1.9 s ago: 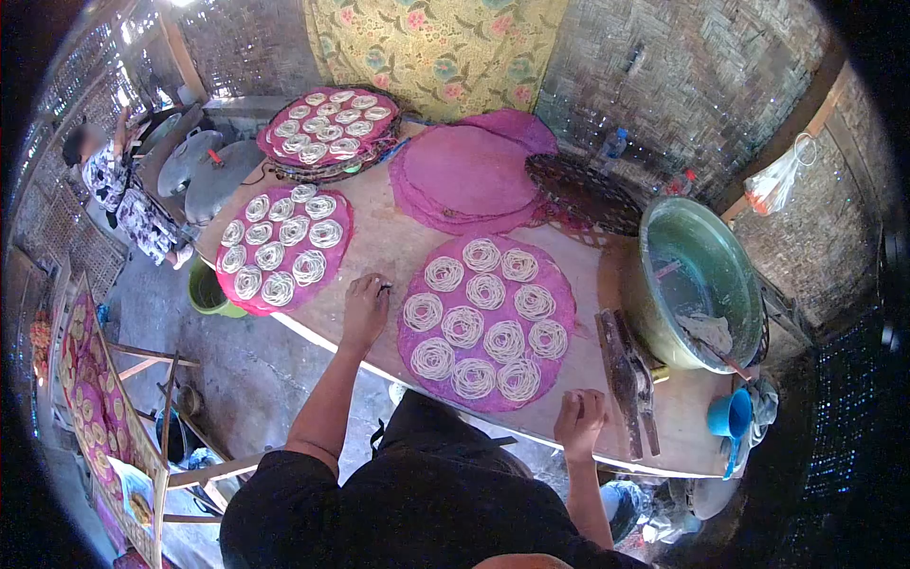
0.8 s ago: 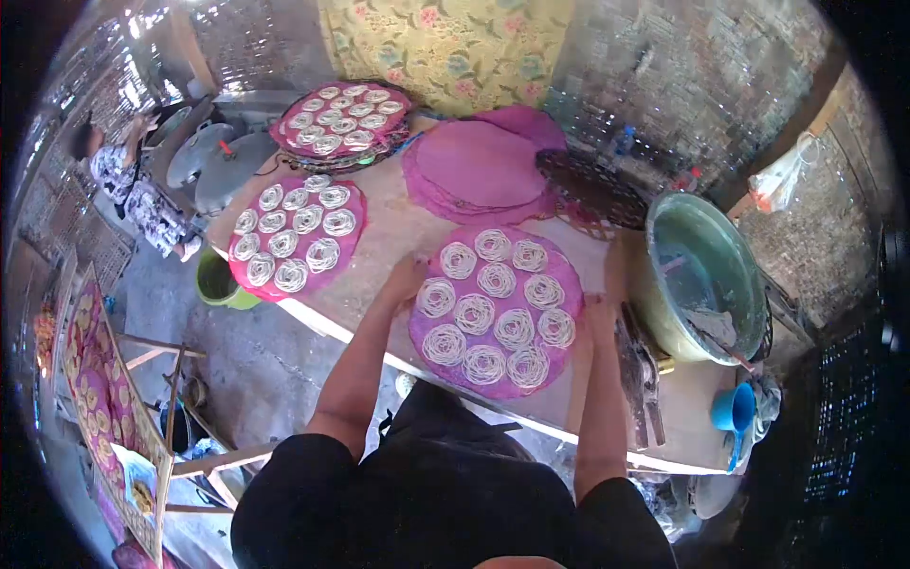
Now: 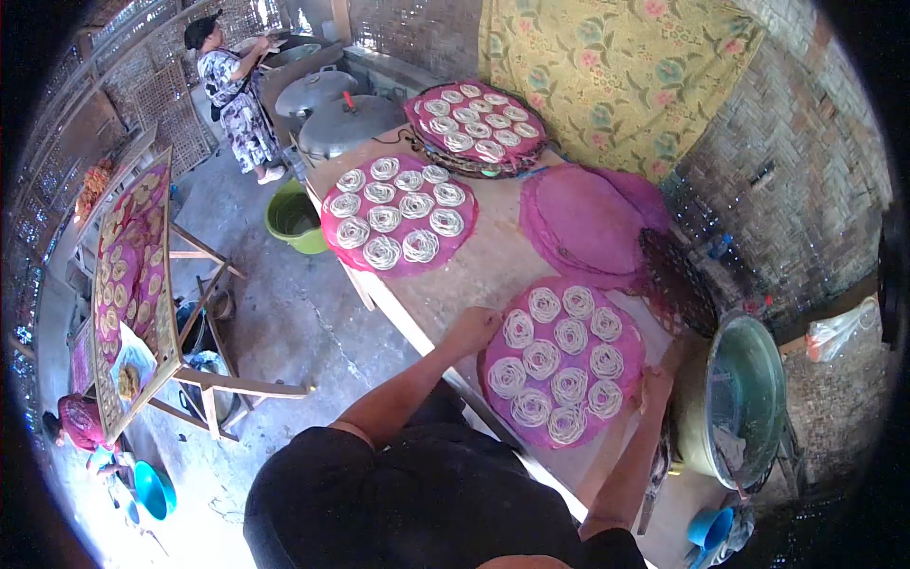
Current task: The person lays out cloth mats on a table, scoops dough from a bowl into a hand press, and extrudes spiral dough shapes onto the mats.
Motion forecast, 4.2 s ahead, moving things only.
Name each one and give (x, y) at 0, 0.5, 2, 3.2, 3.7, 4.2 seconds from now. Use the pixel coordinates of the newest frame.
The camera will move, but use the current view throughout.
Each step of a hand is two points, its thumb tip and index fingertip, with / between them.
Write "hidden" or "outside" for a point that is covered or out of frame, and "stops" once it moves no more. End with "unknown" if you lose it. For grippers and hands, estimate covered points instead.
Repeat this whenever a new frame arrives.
pink mat filled with dough spirals: (560, 364) (485, 260) (564, 293) stops
left hand: (502, 319)/(497, 324) (425, 231)/(419, 242) (612, 354)/(619, 334) (620, 290)/(621, 282) (576, 252)/(576, 249) (604, 221)/(602, 216)
right hand: (645, 368)/(644, 373) (596, 281)/(597, 295) (595, 481)/(596, 484) stops

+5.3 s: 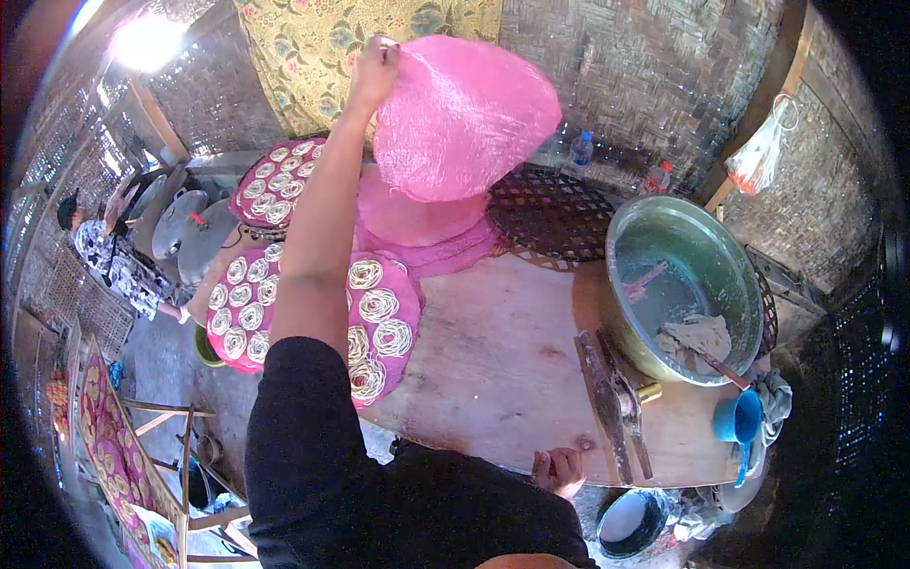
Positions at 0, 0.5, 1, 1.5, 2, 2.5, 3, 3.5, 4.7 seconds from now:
round pink mat with faded print: (462, 117) (412, 179) (422, 201) (471, 186) (527, 233) (505, 379) stops
wooden press handle with brass barrel: (628, 400) (628, 400) (628, 400) (628, 400) (628, 400) (628, 400) (630, 396) (630, 404) (459, 364)
wooden press plunger: (601, 404) (601, 404) (601, 404) (601, 404) (601, 404) (601, 404) (607, 397) (600, 405) (460, 349)
left hand: (397, 47)/(391, 48) (347, 178)/(339, 179) (495, 243)/(493, 237) (492, 154)/(494, 151) (439, 160)/(450, 158) (457, 301)/(449, 275) (474, 256)/(469, 231) (484, 277)/(475, 243) (357, 263)/(374, 274)
right hand: (546, 453)/(550, 458) (546, 453)/(551, 457) (544, 454)/(549, 459) (546, 453)/(550, 458) (543, 455)/(547, 460) (647, 431)/(654, 426) (616, 424)/(643, 404) (603, 452)/(647, 416) (475, 370)/(489, 412)

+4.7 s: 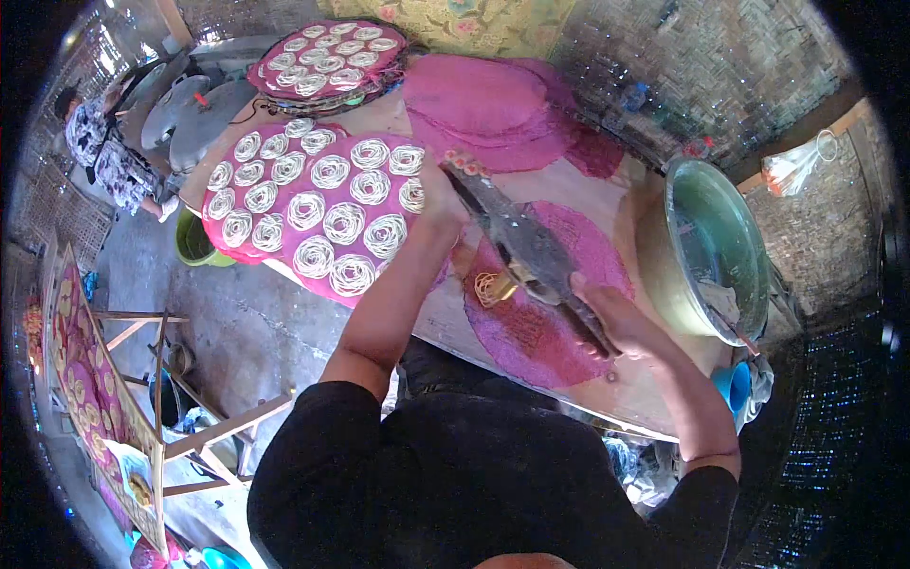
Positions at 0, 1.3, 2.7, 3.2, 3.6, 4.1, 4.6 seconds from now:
wooden press handle with brass barrel: (518, 270) (529, 265) (532, 220) (495, 221) (499, 222) (561, 303) (568, 216)
wooden press plunger: (533, 252) (550, 246) (540, 201) (501, 204) (533, 198) (613, 312) (746, 317)
left hand: (426, 139)/(448, 154) (427, 147)/(458, 156) (441, 121)/(455, 134) (400, 122)/(421, 138) (552, 249)/(557, 192) (615, 367)/(645, 339) (617, 252)/(622, 233)
right hand: (581, 271)/(574, 322) (604, 259)/(587, 303) (582, 215)/(587, 252) (546, 217)/(551, 249) (635, 216)/(621, 233) (673, 351)/(666, 261) (825, 240)/(831, 228)

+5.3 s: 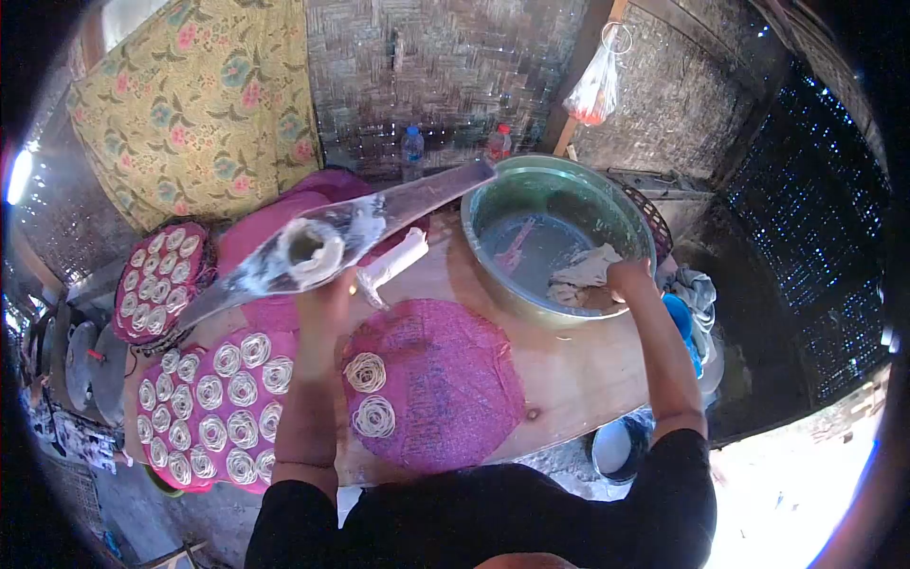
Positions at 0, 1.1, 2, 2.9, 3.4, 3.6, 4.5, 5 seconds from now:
wooden press handle with brass barrel: (310, 250) (334, 260) (479, 253) (489, 304) (492, 342) (501, 295) (541, 354) (561, 385)
wooden-handled spatula: (604, 289) (585, 285) (567, 303) (624, 317) (555, 383) (615, 430) hidden hidden
left hand: (349, 263)/(336, 235) (379, 256)/(364, 241) (490, 263)/(489, 264) (500, 285)/(489, 254) (515, 363)/(513, 319) (511, 323)/(511, 280) (603, 376)/(611, 322) (564, 354)/(567, 290)
right hand: (617, 285)/(621, 282) (600, 275)/(599, 274) (580, 296)/(583, 295) (675, 347)/(652, 340) (599, 454)/(592, 411) (663, 516)/(679, 471) outside outside/(642, 561)

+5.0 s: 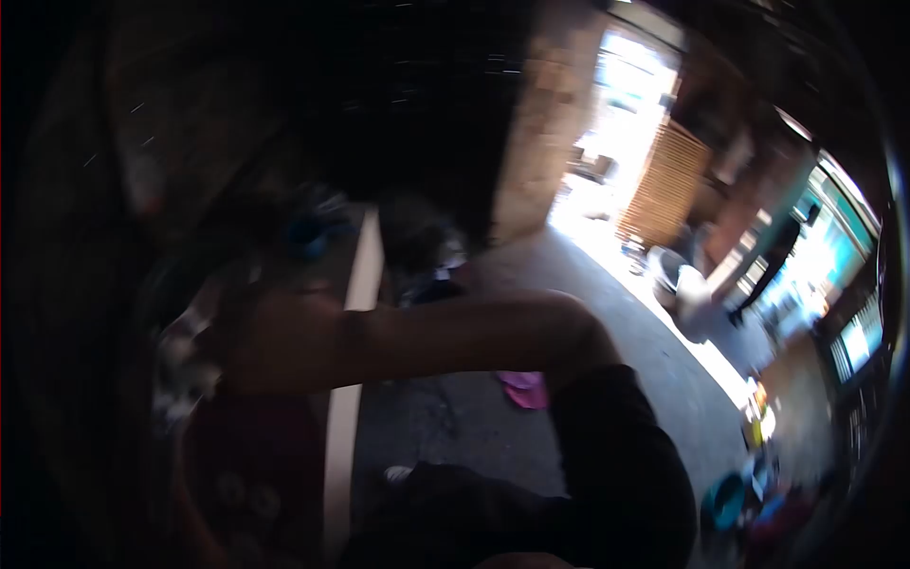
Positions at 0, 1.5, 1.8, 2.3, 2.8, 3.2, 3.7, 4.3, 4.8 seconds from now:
wooden press handle with brass barrel: (182, 356) (71, 388) (69, 449) (171, 484) (216, 479) (199, 486) (240, 478) (247, 500) (252, 492)
wooden press plunger: (138, 412) (138, 412) (138, 412) (174, 360) (191, 408) (182, 418) (225, 426) (235, 453) (238, 451)
wooden-handled spatula: hidden (229, 291) (242, 275) stops
left hand: (157, 345)/(132, 325) (86, 375)/(74, 365) (79, 451)/(81, 445) (178, 479)/(162, 473) (237, 473)/(225, 470) (233, 475)/(210, 465) (166, 517)/(160, 486) (188, 546)/(184, 526) (190, 541)/(188, 522)
right hand: (239, 380)/(217, 357) (227, 288)/(219, 285) (165, 377)/(169, 421) (146, 393)/(124, 356) (205, 454)/(146, 427) (185, 408)/(188, 447) (222, 409)/(264, 445) (228, 445)/(269, 452) (233, 443)/(271, 449)

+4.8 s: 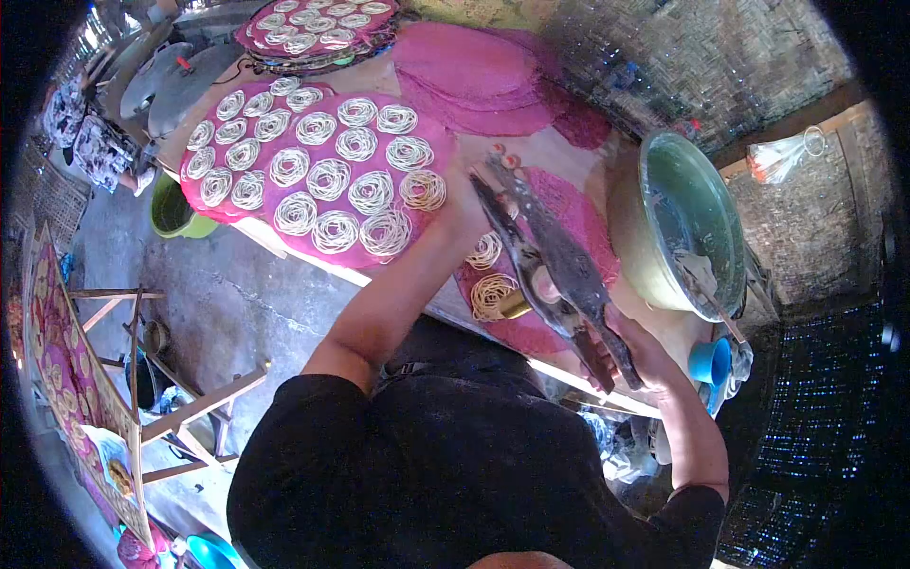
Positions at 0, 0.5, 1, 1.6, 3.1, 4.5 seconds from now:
wooden press handle with brass barrel: (535, 287) (553, 284) (530, 228) (565, 238) (568, 226) (588, 311)
wooden press plunger: (566, 263) (581, 262) (556, 205) (584, 224) (582, 208) (608, 296)
left hand: (463, 133)/(494, 148) (488, 140)/(496, 154) (410, 68)/(432, 81) (495, 117)/(518, 131) (484, 113)/(498, 126) (534, 162)/(547, 189)
right hand: (615, 303)/(582, 339) (586, 277)/(547, 281) (528, 279)/(506, 253) (625, 234)/(598, 276) (591, 243)/(559, 248) (640, 324)/(619, 372)

